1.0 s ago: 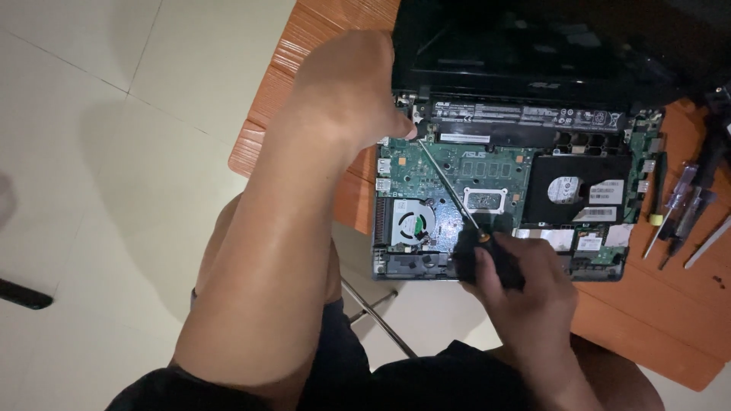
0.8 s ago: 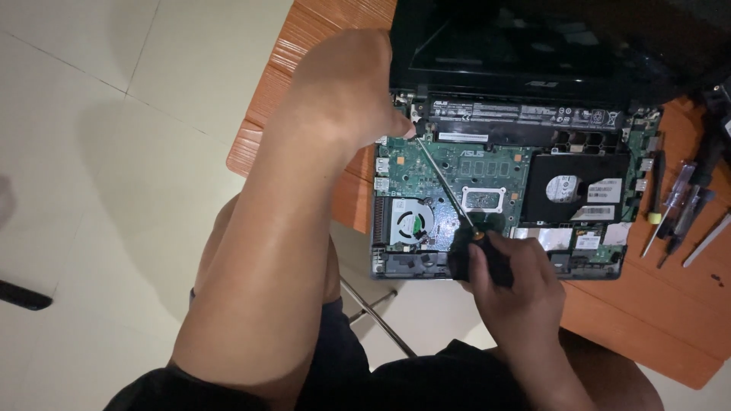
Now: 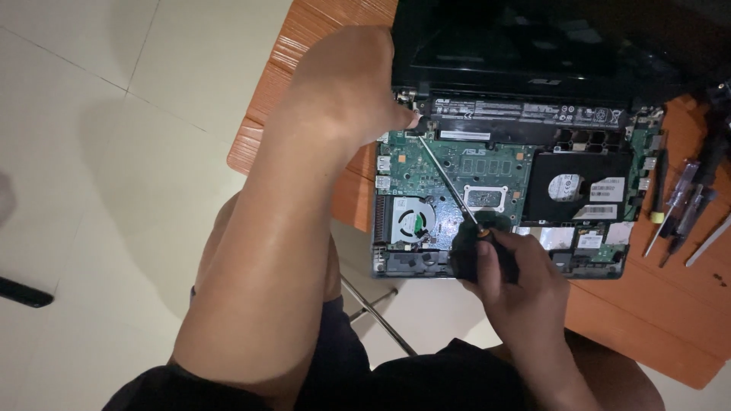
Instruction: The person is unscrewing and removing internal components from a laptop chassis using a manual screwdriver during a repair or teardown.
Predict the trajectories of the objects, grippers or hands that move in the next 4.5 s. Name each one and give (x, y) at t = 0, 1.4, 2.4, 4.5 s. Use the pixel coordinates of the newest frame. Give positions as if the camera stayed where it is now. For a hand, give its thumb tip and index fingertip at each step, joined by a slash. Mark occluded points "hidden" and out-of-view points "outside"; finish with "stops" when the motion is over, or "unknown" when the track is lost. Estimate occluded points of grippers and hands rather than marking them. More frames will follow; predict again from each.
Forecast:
black-handled screwdriver with orange accents: (477, 226) (470, 228) (504, 238) (539, 174)
left hand: (411, 123)/(379, 78) (411, 120)/(382, 79) (414, 127)/(380, 78) outside
right hand: (484, 252)/(497, 236) (472, 253)/(491, 238) (498, 261)/(521, 245) (568, 203)/(637, 192)

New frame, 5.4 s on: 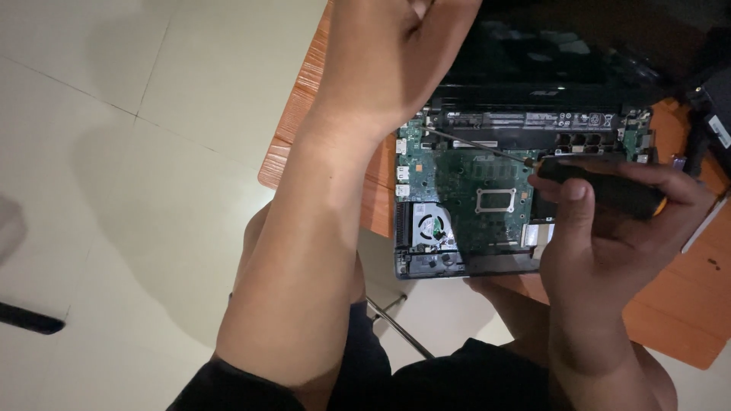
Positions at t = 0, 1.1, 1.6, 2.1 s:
black-handled screwdriver with orange accents: (541, 168) (474, 199) (483, 178) (479, 190)
right hand: (581, 178)/(629, 176) (493, 250)/(476, 189) (544, 231)/(495, 179) (507, 241)/(484, 185)

